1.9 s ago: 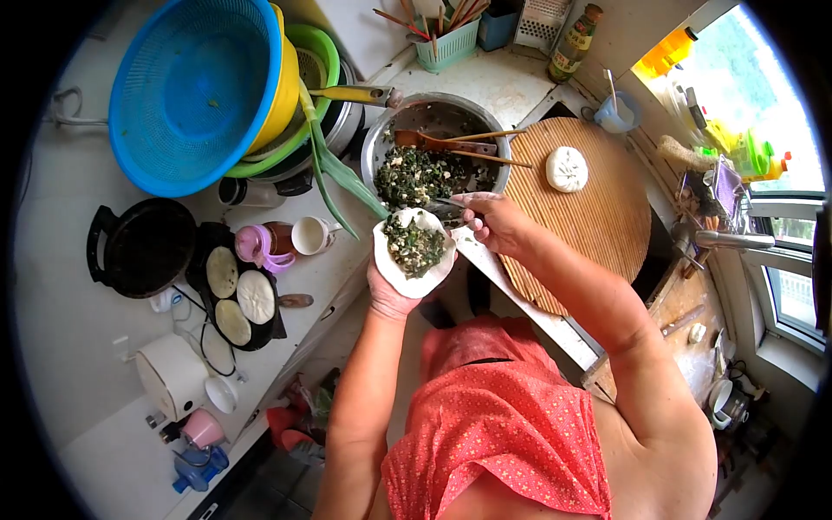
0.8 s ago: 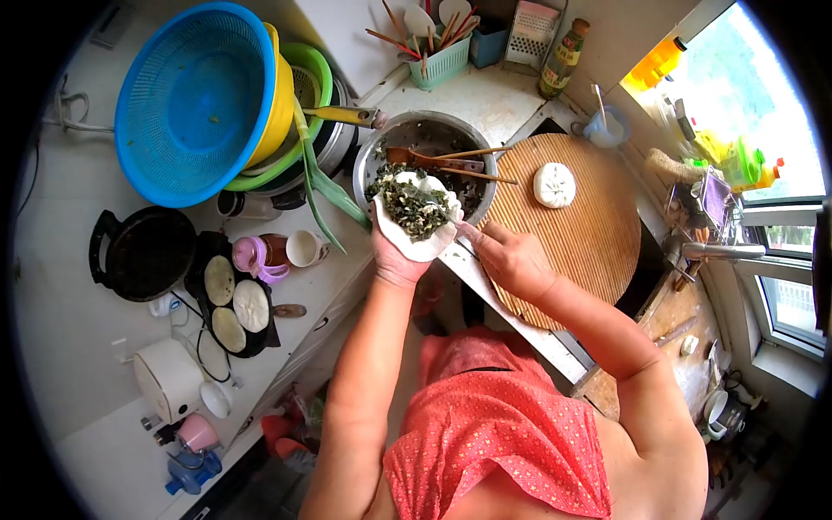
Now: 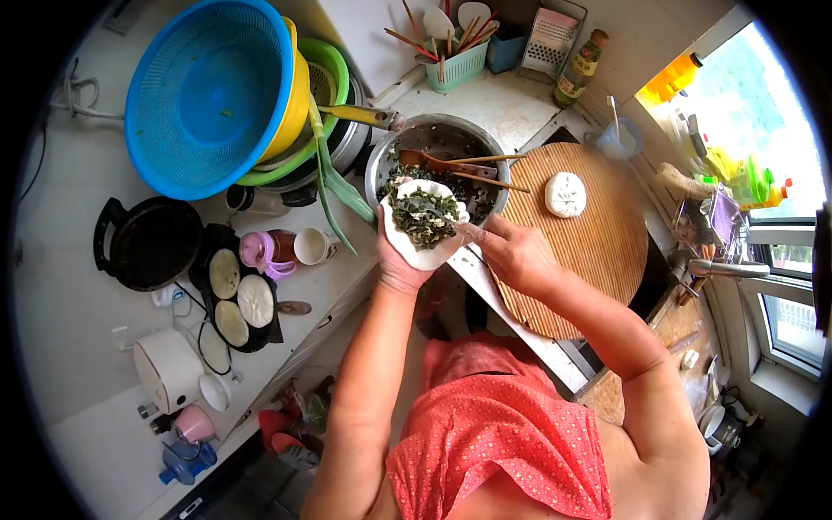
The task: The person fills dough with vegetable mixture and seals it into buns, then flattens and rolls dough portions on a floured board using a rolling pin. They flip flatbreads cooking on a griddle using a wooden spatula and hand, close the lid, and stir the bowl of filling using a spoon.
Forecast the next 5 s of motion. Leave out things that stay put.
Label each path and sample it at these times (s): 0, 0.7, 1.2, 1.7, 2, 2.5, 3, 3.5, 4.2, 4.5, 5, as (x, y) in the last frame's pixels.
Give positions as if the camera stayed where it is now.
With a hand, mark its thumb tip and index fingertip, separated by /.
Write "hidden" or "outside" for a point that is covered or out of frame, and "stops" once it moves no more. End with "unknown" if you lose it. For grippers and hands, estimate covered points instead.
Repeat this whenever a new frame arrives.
vegetable-filled dough bun: (422, 222) (421, 215) (421, 232) (434, 236) (443, 233) (435, 238) (438, 253) (454, 262) (459, 286) (457, 295) (458, 300)
metal spoon: (442, 222) (465, 231) (466, 211) hidden hidden hidden hidden hidden (470, 223) stops
left hand: (394, 197)/(425, 181) (377, 198)/(413, 175) (374, 212)/(413, 183) (387, 215)/(431, 187) (388, 212)/(438, 185) (423, 236)/(454, 212) (431, 250)/(462, 230) (453, 260)/(470, 230) (458, 284)/(486, 260) (456, 291)/(487, 276) (462, 285)/(488, 281)
right hand: (487, 246)/(462, 225) (492, 262)/(473, 236) (480, 245)/(475, 221) (472, 236)/(466, 219) (479, 227)/(474, 214) (473, 238)/(469, 227) (471, 243)/(470, 229) (488, 263)/(483, 247) (487, 278)/(485, 270) (484, 290)/(483, 279) (489, 295)/(487, 278)

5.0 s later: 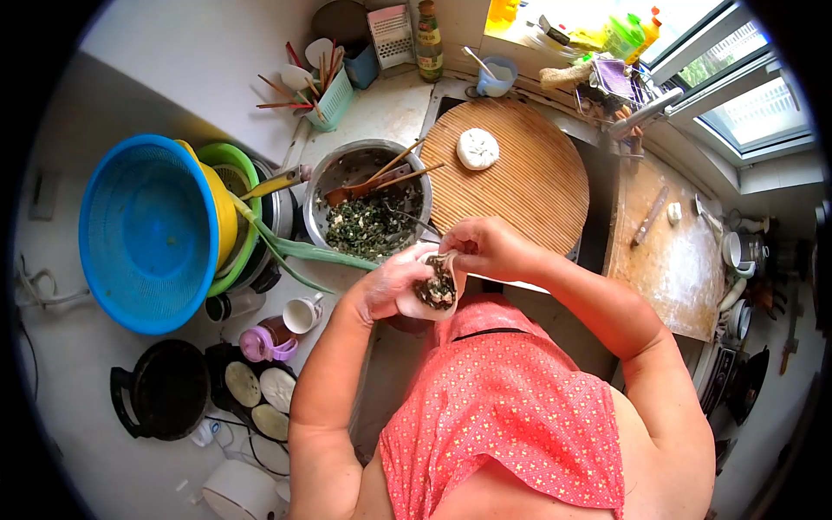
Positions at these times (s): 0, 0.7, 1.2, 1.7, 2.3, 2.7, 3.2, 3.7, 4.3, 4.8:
vegetable-filled dough bun: (433, 282) (430, 258) (431, 268) (429, 278) (418, 254) (419, 260) (427, 272) (429, 279) (416, 258) (417, 262)
left hand: (427, 267)/(448, 252) (428, 258)/(431, 232) (432, 264)/(436, 242) (436, 272)/(448, 252) (414, 253)/(417, 226) (414, 257)/(419, 233) (402, 247)/(432, 246) (398, 243)/(438, 248) (375, 238)/(412, 225) (381, 238)/(422, 231)
right hand: (455, 263)/(445, 251) (460, 251)/(454, 243) (454, 267)/(446, 260) (452, 271)/(440, 260) (441, 253)/(438, 248) (442, 270)/(436, 261) (441, 268)/(434, 252) (438, 270)/(432, 254) (434, 261)/(435, 255) (436, 263)/(431, 251)

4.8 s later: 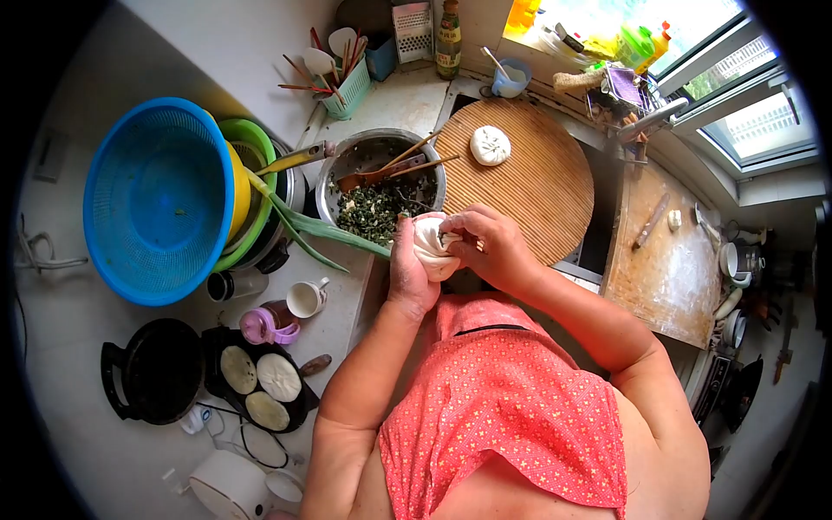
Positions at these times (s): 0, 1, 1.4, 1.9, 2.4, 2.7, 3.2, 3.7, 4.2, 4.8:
vegetable-filled dough bun: (434, 244) (523, 244) (608, 303) (688, 329) (662, 317) (619, 295) (517, 216) (483, 185) (481, 182) (500, 185)
left hand: (399, 219)/(439, 215) (492, 206)/(524, 210) (605, 263)/(610, 284) (711, 328)/(693, 305) (667, 292)/(664, 303) (610, 263)/(614, 272) (496, 195)/(493, 192) (491, 211)/(480, 190) (491, 218)/(487, 189) (514, 220)/(489, 186)
right hand: (454, 246)/(450, 233) (547, 258)/(553, 250) (622, 328)/(628, 325) (694, 340)/(692, 333) (665, 332)/(672, 324) (618, 297)/(627, 264) (516, 213)/(517, 189) (486, 184)/(491, 176) (487, 193)/(490, 188) (564, 223)/(559, 217)

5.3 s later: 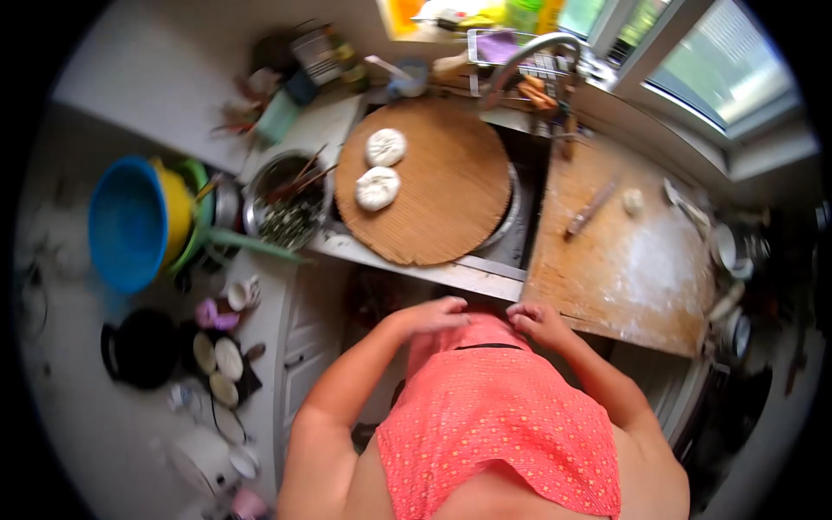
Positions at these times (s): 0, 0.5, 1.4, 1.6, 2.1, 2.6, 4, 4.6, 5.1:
wooden spatula: (289, 190) (289, 190) (287, 183) (297, 180) (315, 162) (293, 177) (251, 372) (242, 356) (231, 362)
left hand: (479, 334)/(474, 314) (445, 390)/(439, 375) (365, 430)/(364, 430) (373, 437)/(373, 438) (350, 412)/(351, 413) (300, 403)/(302, 396) (229, 395)/(227, 387) (229, 362)/(218, 347) (230, 371)/(208, 356)
right hand: (516, 327)/(511, 323) (501, 359)/(498, 355) (312, 180)/(316, 176) (310, 173)/(311, 170) (306, 148)/(307, 146) (327, 188)/(322, 182) (254, 391)/(255, 388) (240, 366)/(238, 364) (233, 377)/(234, 371)

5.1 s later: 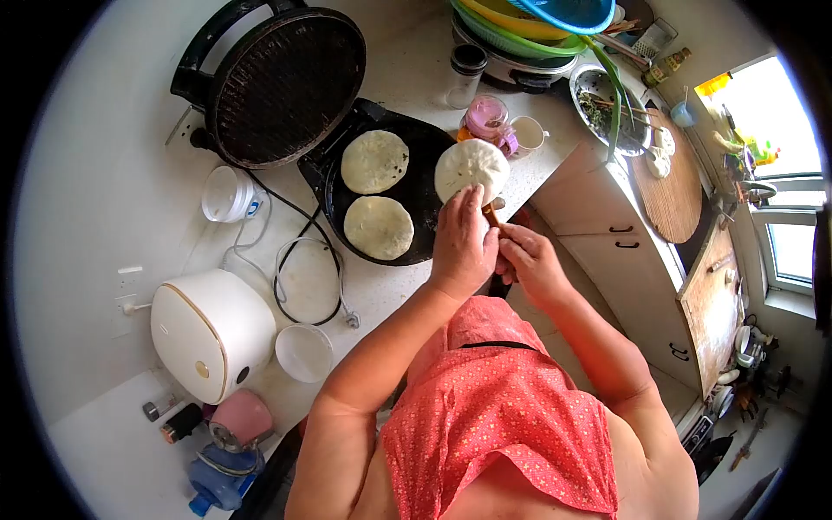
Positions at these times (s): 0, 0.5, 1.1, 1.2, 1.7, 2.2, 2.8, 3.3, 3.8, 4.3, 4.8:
wooden spatula: (491, 217) (471, 207) (448, 235) (448, 231) (483, 216) (471, 163) (452, 188) (461, 198) (511, 205) (596, 263) (666, 328)
black griddle lid: (286, 87) (286, 87) (286, 87) (286, 87) (286, 87) (286, 87) (286, 87) (286, 87) (308, 97) (405, 188) (425, 193)
left hand: (492, 229)/(478, 187) (430, 236)/(412, 216) (408, 189)/(399, 172) (411, 189)/(399, 172) (426, 199)/(410, 181) (451, 222)/(447, 200) (411, 227)/(408, 209) (234, 84)/(208, 55) (241, 81)/(233, 68) (449, 283)/(458, 252) (561, 331)/(563, 314)
right hand: (501, 241)/(489, 232) (498, 242)/(492, 238) (463, 265)/(452, 263) (464, 259)/(453, 257) (500, 256)/(492, 258) (500, 207)/(492, 183) (486, 227)/(476, 207) (490, 228)/(482, 233) (536, 242)/(525, 241) (592, 295)/(582, 292) (635, 341)/(628, 331)

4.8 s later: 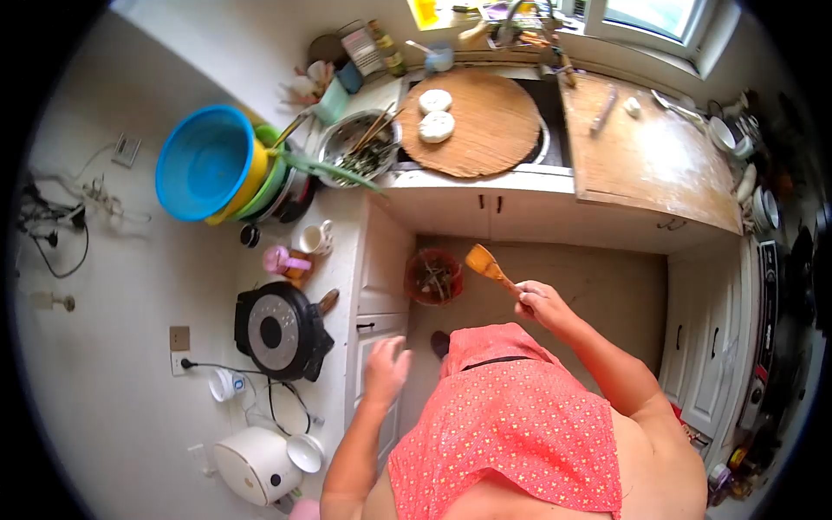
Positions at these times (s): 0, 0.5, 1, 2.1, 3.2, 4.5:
wooden spatula: (491, 270) (516, 168) (464, 118) (558, 81) stops
white-handled flour scoop: (672, 107) (672, 107) (672, 107) (665, 109) (654, 138) (660, 107)
rough lump of dough: (698, 123) (698, 123) (698, 123) (698, 123) (684, 112) (677, 132)
left hand: (418, 351)/(412, 336) (504, 192)/(504, 198) (456, 143)/(441, 132) (655, 132)/(654, 103) (645, 158)/(642, 136) (654, 124)/(647, 108)
right hand: (514, 297)/(502, 294) (554, 258)/(549, 238) (657, 249)/(661, 242) (676, 125)/(671, 121) (678, 118)/(676, 115) (682, 144)/(677, 132)

